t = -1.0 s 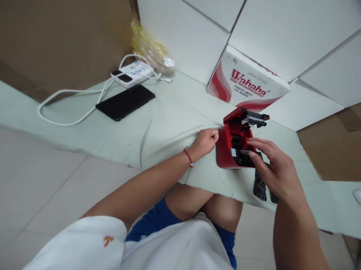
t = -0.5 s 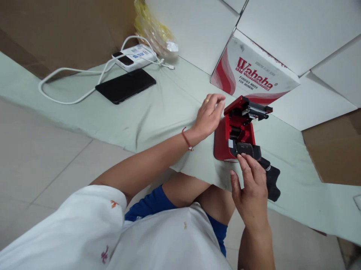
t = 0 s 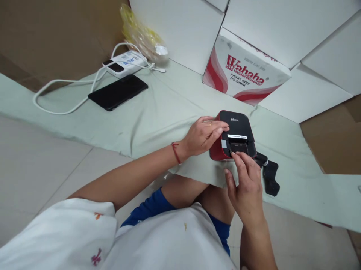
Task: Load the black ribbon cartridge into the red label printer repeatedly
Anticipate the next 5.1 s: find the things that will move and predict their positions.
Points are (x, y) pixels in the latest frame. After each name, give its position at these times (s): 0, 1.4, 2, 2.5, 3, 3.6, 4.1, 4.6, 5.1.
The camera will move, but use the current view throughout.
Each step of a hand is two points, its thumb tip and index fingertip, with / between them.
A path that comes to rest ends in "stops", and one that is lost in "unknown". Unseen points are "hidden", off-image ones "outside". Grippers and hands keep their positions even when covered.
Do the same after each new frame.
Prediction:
black ribbon roll: (238, 148) (234, 150) (236, 137) (248, 142) (253, 168) (236, 180) stops
black ribbon roll: (261, 160) (261, 160) (261, 160) (261, 160) (261, 160) (265, 164) (236, 130) (224, 129) (226, 136)
left hand: (223, 132)/(230, 133) (222, 145)/(220, 110) (207, 119)/(210, 116) (208, 127)/(209, 127) (211, 111)/(212, 113) (214, 116)/(205, 119) (210, 111)/(207, 116) (209, 122)/(213, 119) (215, 110)/(217, 110)
right hand: (229, 172)/(231, 154) (228, 169)/(228, 153) (243, 137)/(238, 130) (249, 141)/(241, 131) (253, 157)/(246, 152) (265, 166)/(259, 159) (236, 137)/(231, 130) (229, 137)/(224, 130) (232, 167)/(234, 149)

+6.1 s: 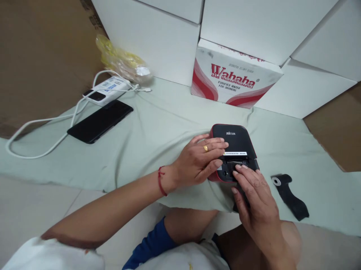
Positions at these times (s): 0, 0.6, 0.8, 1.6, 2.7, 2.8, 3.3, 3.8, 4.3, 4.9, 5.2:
black ribbon roll: (244, 200) (244, 200) (244, 200) (244, 200) (273, 198) (277, 198) (230, 157) (225, 158) (232, 159) (236, 164) (237, 168)
black ribbon roll: (236, 164) (239, 170) (241, 168) (230, 150) (268, 174) (271, 177) stops
left hand: (222, 160)/(230, 157) (226, 168)/(213, 121) (224, 166)/(212, 123) (200, 152)/(204, 148) (201, 155)/(204, 156) (202, 155)/(204, 156) (202, 155)/(204, 156) (203, 154)/(206, 157) (202, 125)/(207, 122) (220, 137)/(233, 137) (223, 166)/(227, 156)
right hand: (237, 191)/(232, 173) (237, 192)/(234, 174) (236, 192)/(233, 174) (234, 151)/(231, 142) unknown

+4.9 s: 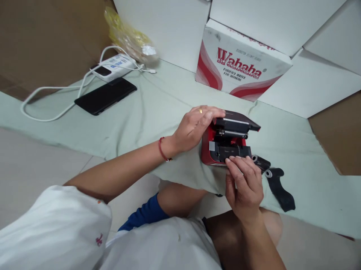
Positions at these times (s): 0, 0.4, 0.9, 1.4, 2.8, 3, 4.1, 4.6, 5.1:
black ribbon roll: (227, 148) (228, 151) (225, 155) (216, 142) (222, 135) (222, 133) (235, 184) stops
black ribbon roll: (261, 164) (261, 164) (261, 164) (261, 164) (261, 164) (261, 164) (261, 164) (283, 180) (228, 139)
left hand: (212, 113)/(227, 120) (214, 147)/(220, 140) (215, 151)/(212, 104) (215, 151)/(213, 108) (196, 125)/(200, 127) (197, 114)/(199, 122) (203, 120)/(190, 128) (193, 127)/(199, 128) (191, 134)/(191, 136)
right hand: (230, 173)/(225, 161) (229, 171)/(225, 159) (233, 175)/(225, 162) (233, 174)/(222, 161) (224, 135)/(219, 129) (230, 137)/(225, 128) (265, 158)/(262, 151) (284, 178)/(273, 168) (231, 135)/(222, 123)

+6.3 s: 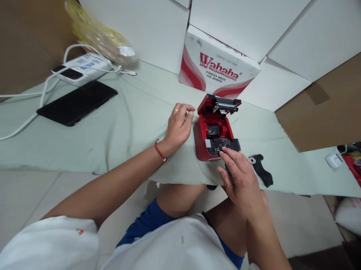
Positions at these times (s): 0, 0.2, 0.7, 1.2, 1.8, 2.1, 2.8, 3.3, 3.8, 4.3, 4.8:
black ribbon roll: (231, 171) (231, 171) (231, 171) (231, 171) (231, 171) (231, 171) (231, 171) (231, 171) (231, 171) (246, 168) (216, 135)
black ribbon roll: (217, 137) (218, 138) (222, 144) (222, 146) (222, 146) (217, 139) (214, 131) (273, 151) (251, 164) stops
left hand: (191, 112)/(196, 113) (202, 89)/(210, 95) (210, 132)/(220, 132) (206, 138)/(217, 135) (202, 157)/(216, 145) (205, 147)/(213, 143) (198, 148)/(199, 157) (197, 149)/(196, 158) (197, 149)/(197, 158) (198, 148)/(197, 158) (198, 148)/(199, 156)
right hand: (221, 169)/(216, 152) (220, 170)/(218, 152) (222, 172)/(220, 151) (222, 171)/(219, 151) (221, 171)/(219, 152) (223, 169)/(219, 154) (214, 132)/(210, 127) (282, 155)/(273, 140) (250, 154)/(244, 150) (248, 162)/(238, 158) (220, 131)/(209, 124)

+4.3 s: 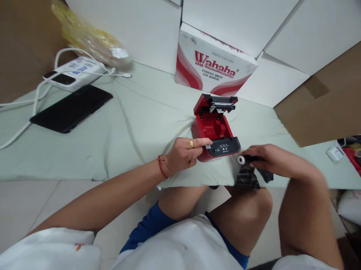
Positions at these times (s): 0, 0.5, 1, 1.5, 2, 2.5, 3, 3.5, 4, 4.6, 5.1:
black ribbon roll: (247, 166) (215, 135) (215, 135) (215, 137) (219, 139) (225, 145) (226, 145) (217, 138) (215, 135) (247, 169) (231, 171)
left hand: (197, 149)/(196, 159) (197, 149)/(199, 157) (196, 150)/(198, 158) (190, 137)/(193, 147) (201, 88)/(210, 104) (209, 136)/(212, 138) (202, 159)/(216, 143) (198, 149)/(209, 148) (198, 152)/(200, 159) (195, 153)/(201, 158) (194, 152)/(199, 157)
right hand: (249, 160)/(239, 157) (219, 130)/(207, 124) (215, 130)/(206, 124) (219, 170)/(214, 152) (227, 171)/(222, 155) (227, 171)/(223, 155) (225, 171)/(223, 154) (228, 148)/(222, 142) (216, 132)/(210, 128) (247, 159)/(240, 155) (267, 149)/(265, 149)

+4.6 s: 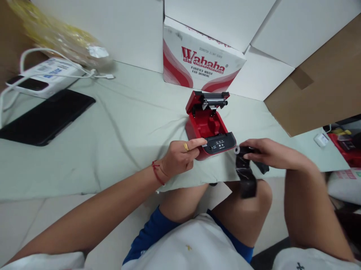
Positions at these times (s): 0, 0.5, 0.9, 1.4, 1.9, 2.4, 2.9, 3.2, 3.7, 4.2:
black ribbon roll: (245, 164) (229, 167) (229, 167) (229, 167) (229, 167) (229, 167) hidden hidden hidden hidden
black ribbon roll: (262, 167) (262, 167) (255, 158) (238, 151) (203, 130) (192, 132) (208, 134) (215, 135) (221, 140) (219, 141)
left hand: (192, 153)/(198, 158) (190, 152)/(196, 157) (190, 151)/(196, 156) (191, 151)/(196, 156) (193, 151)/(199, 155) (193, 150)/(199, 155) (179, 109)/(188, 79) (180, 114)/(197, 88) (190, 138)/(207, 128) (185, 149)/(208, 141)
right hand: (243, 154)/(236, 150) (262, 141)/(260, 142) (254, 151)/(248, 146) (252, 149)/(239, 144) (211, 127)/(202, 121) (220, 152)/(213, 142) (218, 165)/(213, 146) stops

